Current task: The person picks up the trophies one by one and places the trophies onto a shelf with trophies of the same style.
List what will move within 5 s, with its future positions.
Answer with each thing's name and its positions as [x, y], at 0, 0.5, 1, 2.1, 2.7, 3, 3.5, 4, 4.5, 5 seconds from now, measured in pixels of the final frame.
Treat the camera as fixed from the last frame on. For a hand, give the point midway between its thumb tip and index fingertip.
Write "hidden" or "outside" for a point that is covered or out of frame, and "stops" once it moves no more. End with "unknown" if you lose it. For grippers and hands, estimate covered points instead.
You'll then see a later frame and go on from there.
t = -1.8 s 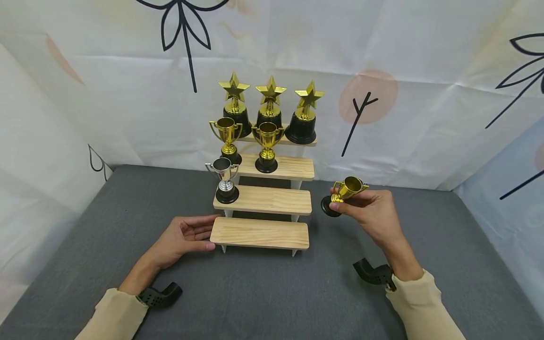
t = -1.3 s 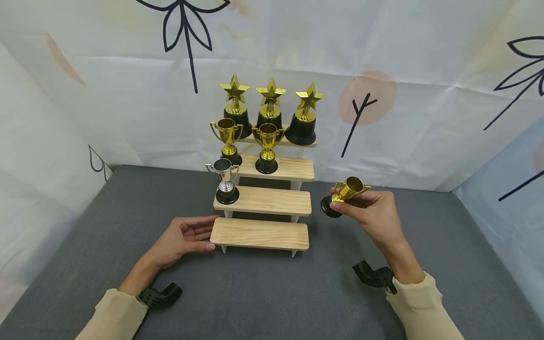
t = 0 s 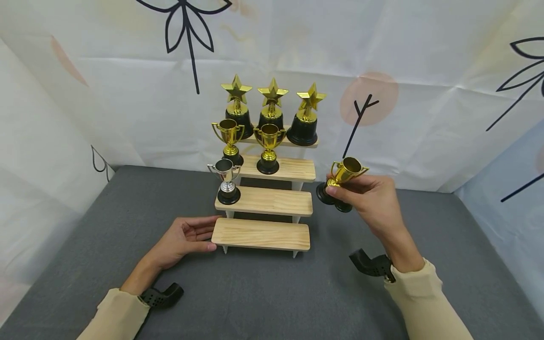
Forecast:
gold cup trophy: [338, 179] [332, 168] [323, 158] [311, 153] [309, 152] stops
right hand: [328, 183] [322, 172] [314, 163] [302, 157] stops

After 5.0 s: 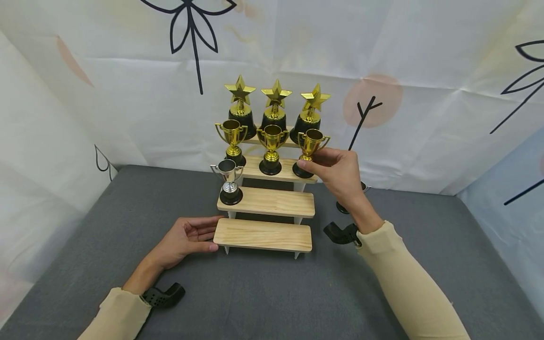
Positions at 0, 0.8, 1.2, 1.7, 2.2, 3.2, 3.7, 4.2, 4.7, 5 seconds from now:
right hand: [301, 158] [307, 160] [314, 163] [324, 173] [330, 183] [341, 186] [353, 182] [368, 178] [373, 181] [369, 184]

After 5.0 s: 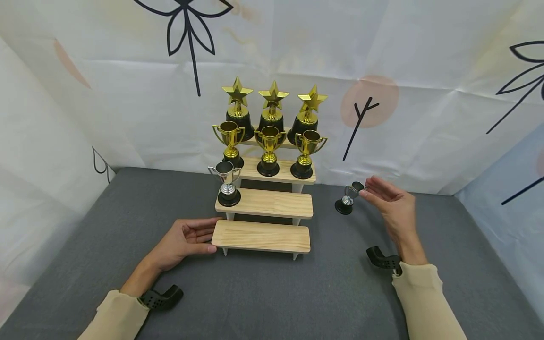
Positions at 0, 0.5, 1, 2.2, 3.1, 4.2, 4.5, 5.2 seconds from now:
right hand: [367, 185] [358, 193] [351, 199] [347, 201] [347, 201] [348, 200] [347, 199] [345, 193]

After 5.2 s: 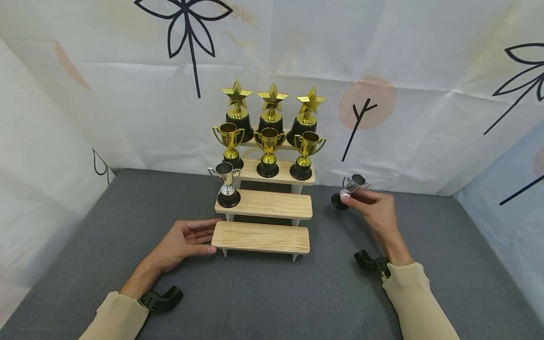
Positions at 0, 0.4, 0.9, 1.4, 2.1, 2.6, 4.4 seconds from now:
silver cup trophy: [348, 192] [349, 189] [348, 187] [349, 186] [338, 190] [322, 190] [270, 190]
right hand: [345, 194] [345, 192] [344, 191] [344, 191] [333, 195] [317, 195] [266, 195]

